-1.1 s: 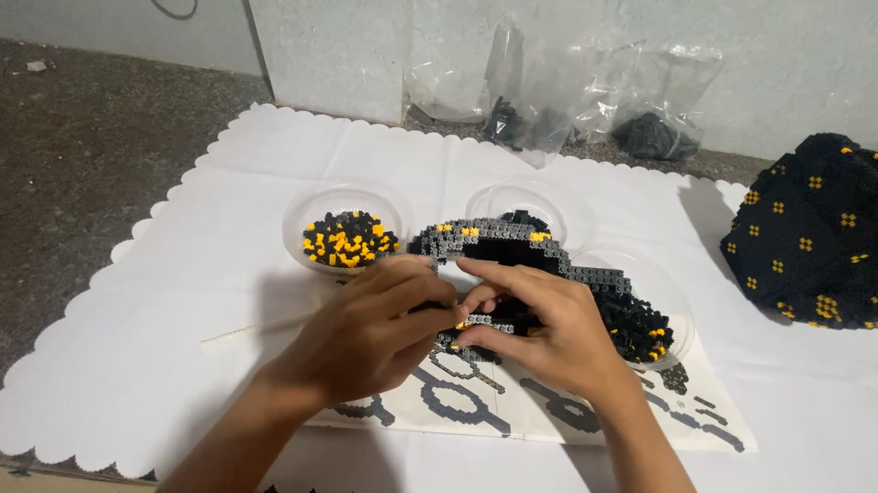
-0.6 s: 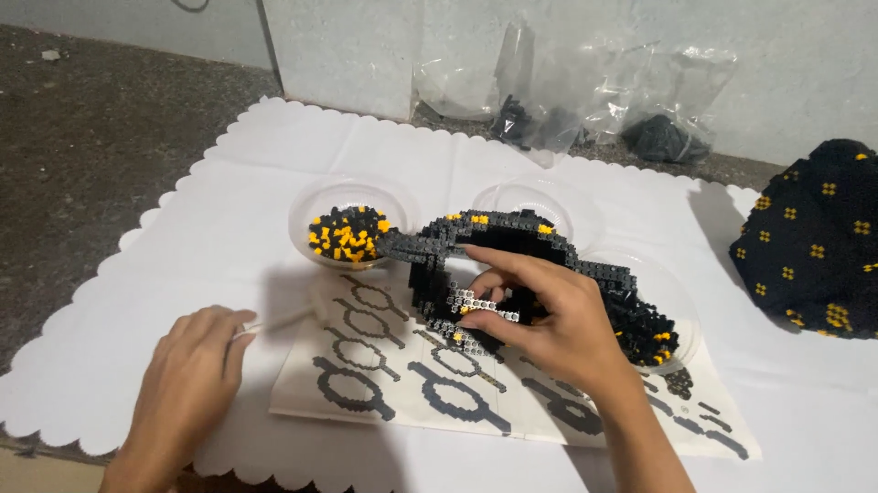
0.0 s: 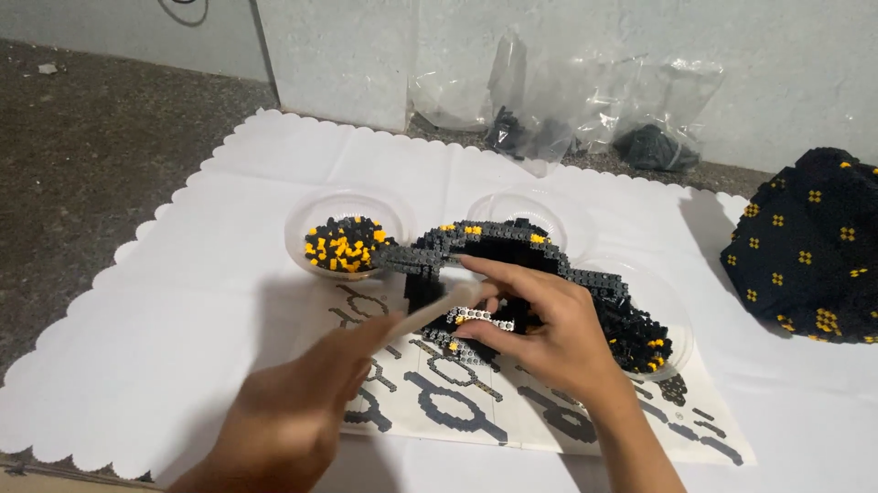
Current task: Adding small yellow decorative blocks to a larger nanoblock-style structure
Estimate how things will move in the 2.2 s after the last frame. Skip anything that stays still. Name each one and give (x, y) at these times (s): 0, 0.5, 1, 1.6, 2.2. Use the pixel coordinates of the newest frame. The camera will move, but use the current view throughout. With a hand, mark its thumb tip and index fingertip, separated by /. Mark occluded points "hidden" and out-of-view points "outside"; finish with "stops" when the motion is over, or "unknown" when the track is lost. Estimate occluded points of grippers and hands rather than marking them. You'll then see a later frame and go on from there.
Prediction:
left hand: (362, 372)/(390, 324) (336, 381)/(384, 326) (315, 387)/(375, 311) (337, 384)/(386, 326) (344, 390)/(396, 326)
right hand: (456, 336)/(460, 260) (456, 336)/(461, 258) (457, 329)/(463, 254) (458, 330)/(463, 255) (470, 353)/(473, 248)

